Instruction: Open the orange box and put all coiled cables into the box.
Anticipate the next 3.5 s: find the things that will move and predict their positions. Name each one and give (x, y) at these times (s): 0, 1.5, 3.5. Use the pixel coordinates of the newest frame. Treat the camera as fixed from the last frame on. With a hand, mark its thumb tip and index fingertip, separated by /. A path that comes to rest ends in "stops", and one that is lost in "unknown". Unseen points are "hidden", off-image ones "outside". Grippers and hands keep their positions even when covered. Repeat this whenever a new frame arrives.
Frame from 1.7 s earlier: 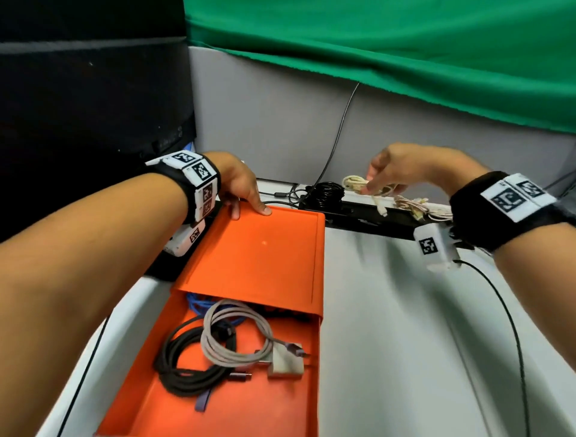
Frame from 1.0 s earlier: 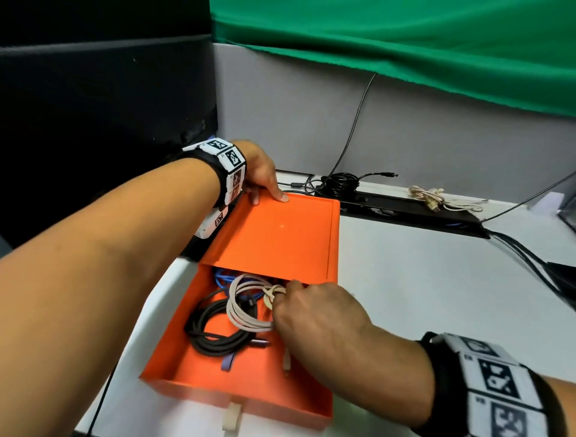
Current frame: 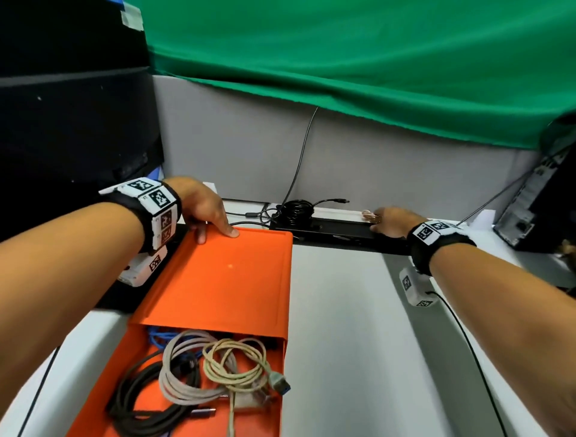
pink braided coiled cable: (370, 216) outside outside
white coiled cable: (401, 236) (401, 236) outside
right hand: (372, 226)/(376, 220) (188, 421)/(168, 402) outside

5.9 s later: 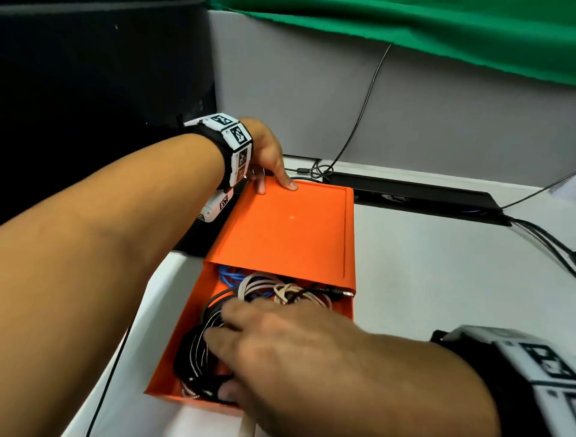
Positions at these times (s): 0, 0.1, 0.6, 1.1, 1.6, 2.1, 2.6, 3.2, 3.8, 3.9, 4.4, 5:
orange box drawer with pull tab: (203, 329) (203, 329) (203, 329) (203, 329) (259, 319) (271, 314) (257, 311) (273, 316) (268, 312) (271, 309) (278, 299) (276, 288)
glossy black coiled cable: hidden (218, 357) (250, 307) (250, 307) (250, 307) (250, 307) (250, 307) (250, 307) (227, 304) (245, 292) (231, 282) hidden

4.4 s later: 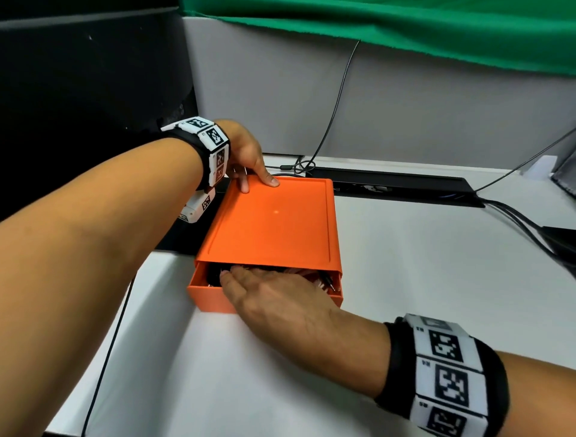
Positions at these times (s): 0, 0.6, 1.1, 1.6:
orange box drawer with pull tab: (263, 287) (260, 276) (280, 282) (280, 282)
left hand: (280, 192)/(260, 192) (280, 192)/(259, 191) (283, 181)/(269, 181) unknown
right hand: (257, 297)/(227, 270) (266, 263)/(280, 242) (321, 211)/(327, 211) unknown

